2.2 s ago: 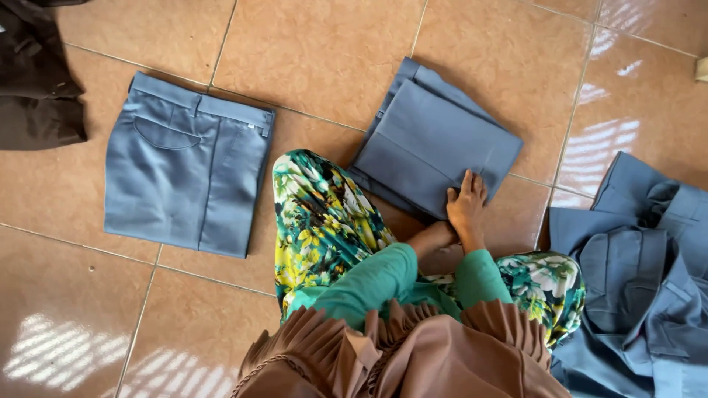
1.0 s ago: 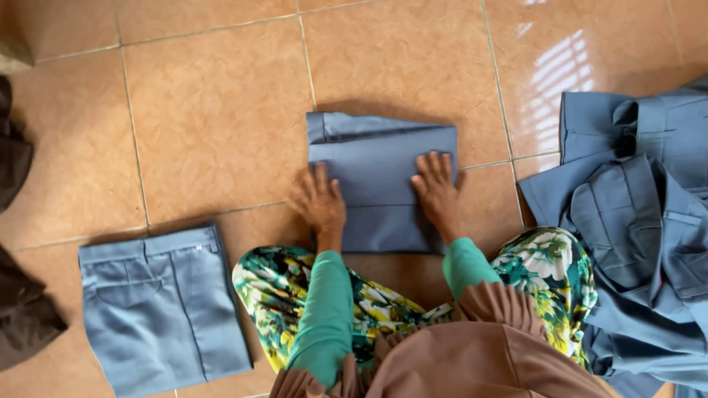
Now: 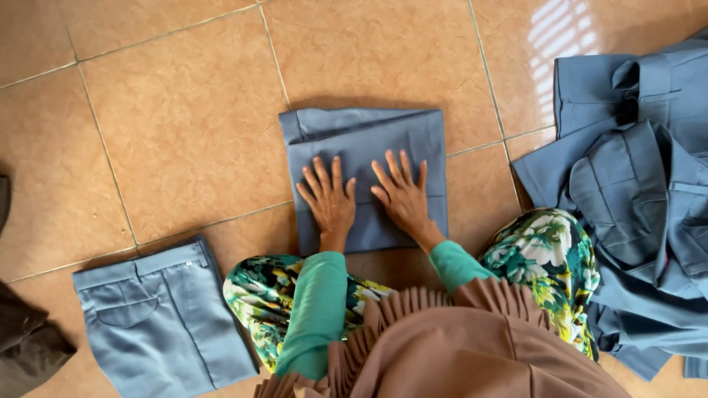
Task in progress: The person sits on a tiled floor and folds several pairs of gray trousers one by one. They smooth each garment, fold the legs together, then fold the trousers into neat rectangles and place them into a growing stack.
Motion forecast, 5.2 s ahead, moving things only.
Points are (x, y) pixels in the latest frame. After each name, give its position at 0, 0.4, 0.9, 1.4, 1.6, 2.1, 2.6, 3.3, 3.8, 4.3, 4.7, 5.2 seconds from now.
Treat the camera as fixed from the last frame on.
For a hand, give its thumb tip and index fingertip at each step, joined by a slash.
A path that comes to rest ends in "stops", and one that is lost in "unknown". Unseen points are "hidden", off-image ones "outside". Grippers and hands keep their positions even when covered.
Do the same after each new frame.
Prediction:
gray trousers: (367, 177) (369, 177) (370, 183) (307, 201) (345, 163) (368, 164) (368, 165) (375, 164) (383, 157) (308, 169) (138, 289) (182, 308)
left hand: (353, 178)/(336, 157) (311, 200)/(288, 186) (327, 218)/(304, 209) (304, 184)/(258, 185) (380, 147)/(365, 131) (408, 219)/(405, 199) (390, 168)/(375, 144) (308, 182)/(289, 176) (341, 176)/(328, 186) (253, 187)/(244, 190) (77, 313)/(63, 322) (143, 334)/(129, 343)
right hand: (371, 189)/(373, 163) (421, 185)/(432, 158) (403, 253)/(403, 206) (392, 232)/(392, 229) (409, 215)/(411, 197) (453, 201)/(454, 181) (397, 152)/(406, 124) (409, 141)/(413, 122) (413, 134)/(431, 124) (338, 150)/(345, 135) (170, 270)/(181, 238) (207, 304)/(223, 263)

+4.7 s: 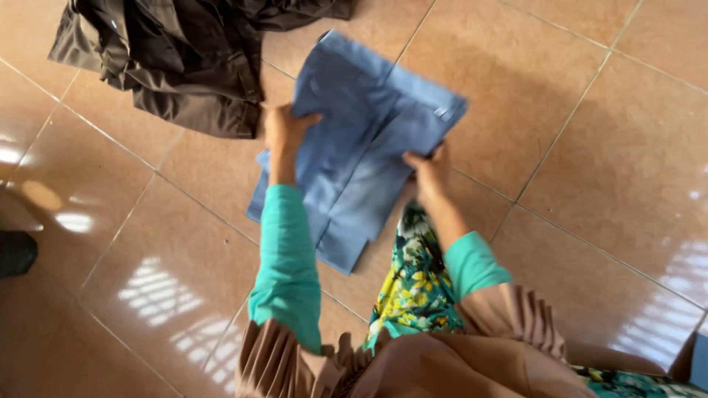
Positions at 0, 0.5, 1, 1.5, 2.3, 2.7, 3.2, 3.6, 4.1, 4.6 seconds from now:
gray trousers: (363, 142) (334, 180) (313, 179) (318, 179) (334, 173) stops
left hand: (321, 119)/(302, 115) (296, 172)/(276, 168) (329, 171)/(303, 157) (353, 183)/(326, 177) (399, 163)/(376, 148) (490, 172)/(476, 148) (548, 203)/(541, 177) (699, 318)/outside outside outside
right hand: (407, 151)/(427, 138) (366, 195)/(395, 180) (368, 166)/(385, 135) (355, 180)/(363, 150) (412, 159)/(431, 134) (510, 181)/(538, 163) (572, 217)/(610, 208) outside outside outside

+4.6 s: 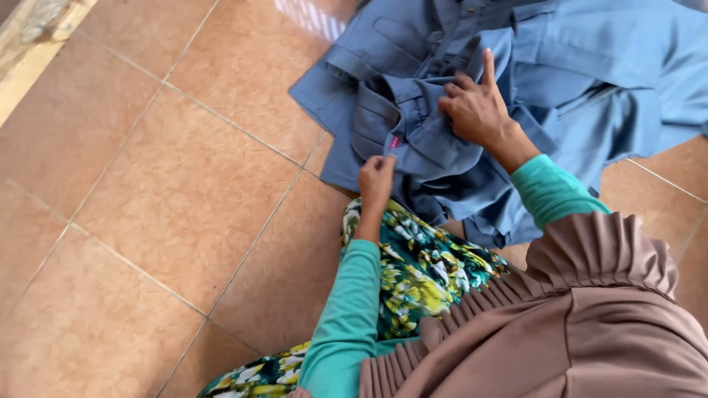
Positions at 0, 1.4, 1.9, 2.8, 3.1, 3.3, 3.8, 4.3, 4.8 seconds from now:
gray trousers: (459, 116) (335, 178) (339, 175) (269, 248) (268, 243) (253, 247) (204, 303) (221, 286) (180, 263)
left hand: (391, 157)/(391, 166) (198, 247)/(201, 261) (214, 230)/(231, 234) (174, 332)/(221, 311) (184, 315)/(204, 311) (130, 326)/(156, 312) outside (170, 358)/(186, 354) (66, 369)/(110, 347)
right hand: (457, 109)/(449, 107) (299, 209)/(275, 222) (309, 221)/(311, 222) (220, 315)/(225, 312) (263, 272)/(263, 269) (268, 229)/(269, 230) (269, 312)/(253, 320) (301, 235)/(280, 236) (236, 172)/(224, 175)

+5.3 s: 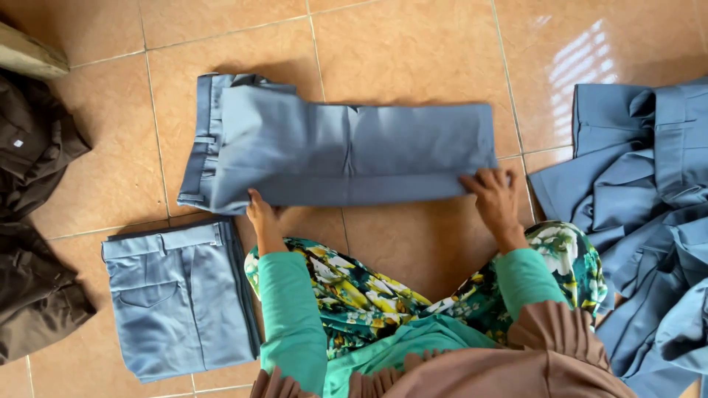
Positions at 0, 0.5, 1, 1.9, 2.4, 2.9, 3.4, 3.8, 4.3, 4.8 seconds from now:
gray trousers: (337, 153) (355, 157) (357, 164) (346, 163) (352, 158) (355, 156) (350, 159) (351, 155) (411, 162) (357, 155)
left hand: (251, 188)/(261, 197) (315, 148)/(315, 143) (318, 113)/(314, 109) (300, 117)/(298, 111) (401, 139)/(400, 116) (415, 162)/(408, 139) (379, 172)/(366, 153) (387, 172)/(370, 156) (518, 183)/(507, 166) (385, 151)/(376, 155)
right hand: (480, 185)/(462, 178) (513, 177)/(500, 158) (507, 140)/(519, 123) (479, 146)/(503, 148) (442, 127)/(453, 107) (420, 155)/(431, 134) (489, 170)/(526, 154) (485, 156)/(506, 143) (585, 139)/(588, 100) (453, 156)/(464, 139)

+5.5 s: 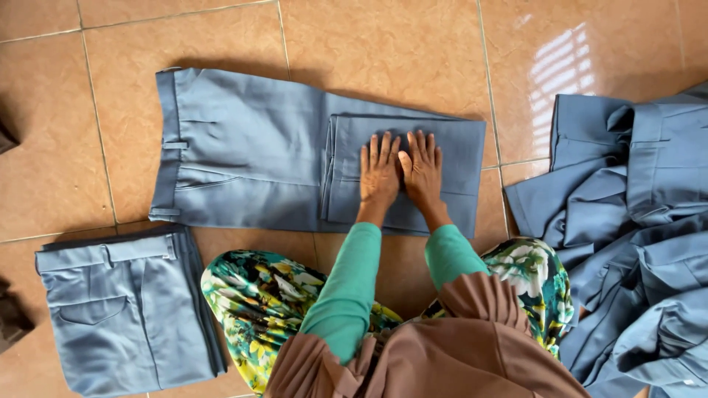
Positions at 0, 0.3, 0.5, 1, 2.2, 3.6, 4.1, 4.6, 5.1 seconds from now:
gray trousers: (323, 160) (322, 163) (325, 166) (326, 169) (373, 180) (365, 179) (363, 182) (360, 180) (365, 177)
left hand: (394, 164)/(398, 137) (361, 154)/(352, 133) (359, 159)/(347, 138) (371, 183)/(359, 161) (435, 207)/(437, 186) (370, 212)/(362, 188) (350, 162)/(343, 139) (302, 169)/(279, 150) (316, 205)/(290, 204)
right hand: (402, 153)/(411, 132) (433, 144)/(447, 121) (430, 140)/(442, 114) (443, 174)/(456, 151) (406, 201)/(425, 151) (369, 205)/(372, 182) (358, 159)/(356, 136) (405, 145)/(420, 119) (405, 213)/(422, 179)

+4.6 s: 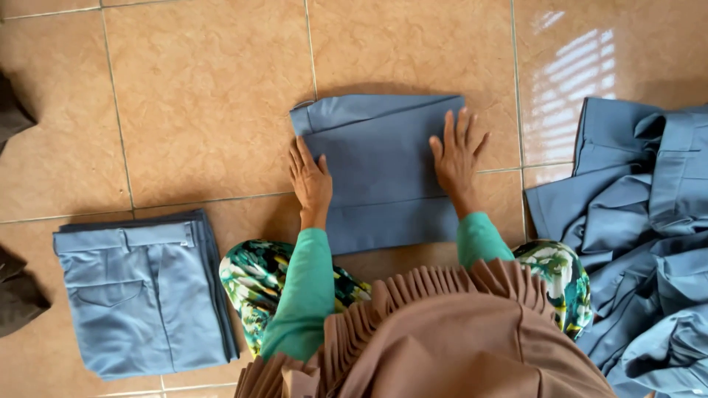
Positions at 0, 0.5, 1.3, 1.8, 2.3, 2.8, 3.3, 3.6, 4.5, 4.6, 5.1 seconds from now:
gray trousers: (382, 172) (387, 169) (330, 204) (374, 155) (382, 160) (384, 162) (385, 160) (386, 158) (397, 159) (399, 160) (319, 161)
left hand: (323, 157)/(301, 137) (334, 194)/(306, 192) (342, 189)/(283, 183) (376, 213)/(382, 227) (333, 217)/(299, 214) (403, 196)/(403, 172) (359, 155)/(347, 129) (389, 147)/(387, 122) (348, 164)/(335, 167) (347, 164)/(336, 166) (247, 159)/(233, 158)
right hand: (430, 139)/(448, 113) (426, 208)/(446, 175) (388, 242)/(391, 222) (424, 215)/(438, 187) (449, 211)/(459, 188) (414, 182)/(427, 156) (421, 163)/(442, 137) (410, 140)/(424, 113) (440, 153)/(456, 146) (440, 152)/(456, 145) (358, 151)/(372, 141)

